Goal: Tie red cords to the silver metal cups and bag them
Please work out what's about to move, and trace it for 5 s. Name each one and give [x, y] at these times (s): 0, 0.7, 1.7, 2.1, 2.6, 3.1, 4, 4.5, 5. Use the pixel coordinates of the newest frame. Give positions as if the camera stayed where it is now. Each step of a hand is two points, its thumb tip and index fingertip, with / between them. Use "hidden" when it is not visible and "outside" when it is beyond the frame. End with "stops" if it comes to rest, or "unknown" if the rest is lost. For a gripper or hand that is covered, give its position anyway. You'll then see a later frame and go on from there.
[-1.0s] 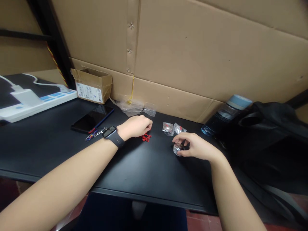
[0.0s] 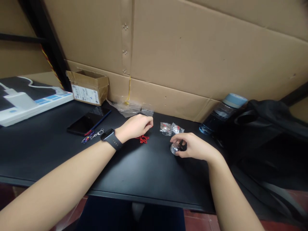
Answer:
silver metal cup: [175, 148] [176, 148] [176, 148] [176, 148] [173, 143] [166, 137] [165, 135] [165, 135] [163, 153]
left hand: [150, 126]/[150, 127] [150, 126]/[150, 127] [150, 127]/[151, 128] [151, 127]/[151, 128] [152, 128]/[153, 130] [160, 133]/[161, 133] [166, 135]/[167, 136] [166, 137]/[166, 137] [170, 142]/[170, 141]
right hand: [178, 153]/[171, 144] [179, 157]/[173, 145] [181, 155]/[173, 146] [181, 155]/[172, 146] [178, 150]/[170, 140] [168, 144]/[164, 132] [166, 142]/[165, 131] [164, 143]/[166, 132] [165, 139]/[164, 139]

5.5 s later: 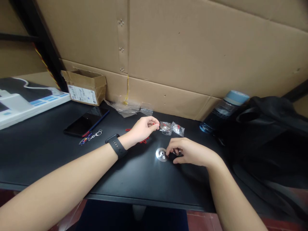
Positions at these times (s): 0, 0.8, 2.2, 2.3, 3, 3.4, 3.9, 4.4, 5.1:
silver metal cup: [177, 151] [176, 146] [169, 130] [168, 128] [167, 127] [167, 130] [153, 127] [151, 128] [153, 130]
red cord: [158, 127] [161, 126] [165, 128] [166, 127] [167, 131] [168, 134] [156, 123] [152, 126] [154, 127]
left hand: [160, 125]/[160, 126] [161, 128]/[161, 127] [168, 129]/[168, 130] [168, 129]/[168, 130] [170, 130]/[168, 126] [169, 136]/[169, 136] [157, 126]/[156, 127] [154, 126]/[154, 127] [180, 193]/[189, 182]
right hand: [176, 163]/[169, 156] [178, 152]/[174, 145] [164, 135]/[167, 130] [168, 131]/[168, 130] [169, 132]/[168, 134] [170, 132]/[169, 134] [173, 152]/[168, 144] [175, 153]/[169, 143] [178, 151]/[171, 142]

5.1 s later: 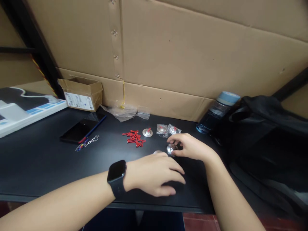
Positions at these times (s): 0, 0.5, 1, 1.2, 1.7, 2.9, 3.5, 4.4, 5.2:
silver metal cup: [158, 153] [159, 155] [159, 156] [159, 155] [154, 156] [161, 142] [166, 139] [163, 145] [162, 146]
red cord: hidden hidden hidden hidden hidden hidden hidden [139, 141] [147, 138]
left hand: [177, 195]/[185, 183] [170, 180]/[178, 173] [159, 157]/[161, 160] [160, 159]/[164, 155] [154, 162]/[154, 152] [165, 141]/[161, 133] [147, 147]/[149, 142] [140, 147]/[143, 146] [141, 145]/[141, 148]
right hand: [174, 153]/[168, 145] [176, 155]/[169, 147] [174, 154]/[170, 147] [174, 154]/[169, 147] [172, 154]/[168, 147] [163, 150]/[156, 139] [165, 146]/[163, 137] [163, 152]/[161, 144] [161, 154]/[159, 146]

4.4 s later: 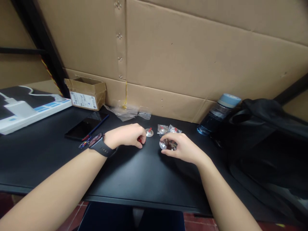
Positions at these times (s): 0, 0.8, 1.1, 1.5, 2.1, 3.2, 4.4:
silver metal cup: [164, 144] [162, 145] [163, 143] [164, 139] [163, 137] [163, 138] [162, 134]
red cord: [140, 140] [148, 138] [151, 137] [156, 136] [158, 135] hidden hidden
left hand: [140, 146]/[143, 145] [142, 144]/[141, 147] [151, 136]/[150, 138] [154, 137]/[155, 138] [159, 136]/[160, 136] [160, 139]/[162, 141] [163, 139]/[163, 140]
right hand: [163, 152]/[161, 143] [161, 154]/[159, 145] [161, 150]/[160, 140] [162, 146]/[161, 135] [161, 144]/[160, 132] [159, 146]/[159, 132] [161, 141]/[163, 133]

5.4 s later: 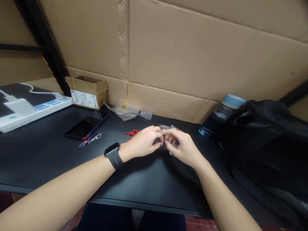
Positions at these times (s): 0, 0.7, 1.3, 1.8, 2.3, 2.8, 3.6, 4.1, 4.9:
silver metal cup: [164, 140] [163, 136] [160, 138] [159, 148] stops
left hand: [161, 142]/[163, 144] [164, 137]/[164, 138] [164, 143]/[167, 139] [162, 147]/[164, 148] [160, 143]/[162, 144] [145, 145]/[146, 139] [139, 135]/[144, 138] [138, 135]/[144, 138] [158, 139]/[162, 129]
right hand: [167, 142]/[162, 135] [166, 139]/[165, 130] [167, 140]/[165, 128] [167, 142]/[163, 136] [170, 141]/[165, 133] [171, 141]/[166, 132] [171, 136]/[170, 128] [174, 135]/[170, 132] [177, 127]/[175, 125]

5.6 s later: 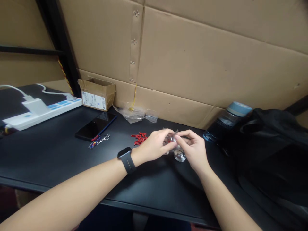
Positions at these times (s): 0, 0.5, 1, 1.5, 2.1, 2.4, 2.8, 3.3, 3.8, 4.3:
small clear plastic bag: [174, 139] [177, 138] [176, 138] [177, 140] [179, 137] [180, 134] [181, 135] [153, 112] [153, 116] [154, 116]
silver metal cup with red cord: [173, 139] [178, 136] [178, 138] [177, 141] [171, 147] [170, 147] [171, 149] stops
left hand: [178, 144]/[177, 139] [173, 142]/[171, 139] [171, 145]/[169, 145] [167, 144]/[166, 146] [169, 153]/[175, 147] [169, 148]/[175, 140] [169, 143]/[180, 140] [150, 119]/[154, 118] [153, 125]/[153, 122] [163, 134]/[164, 134]
right hand: [176, 137]/[177, 137] [184, 132]/[185, 131] [183, 132]/[184, 131] [184, 131]/[185, 132] [185, 130]/[185, 130] [192, 128]/[193, 127] [186, 129]/[189, 128] [178, 135]/[179, 132] [171, 152]/[166, 146] [173, 149]/[169, 149]

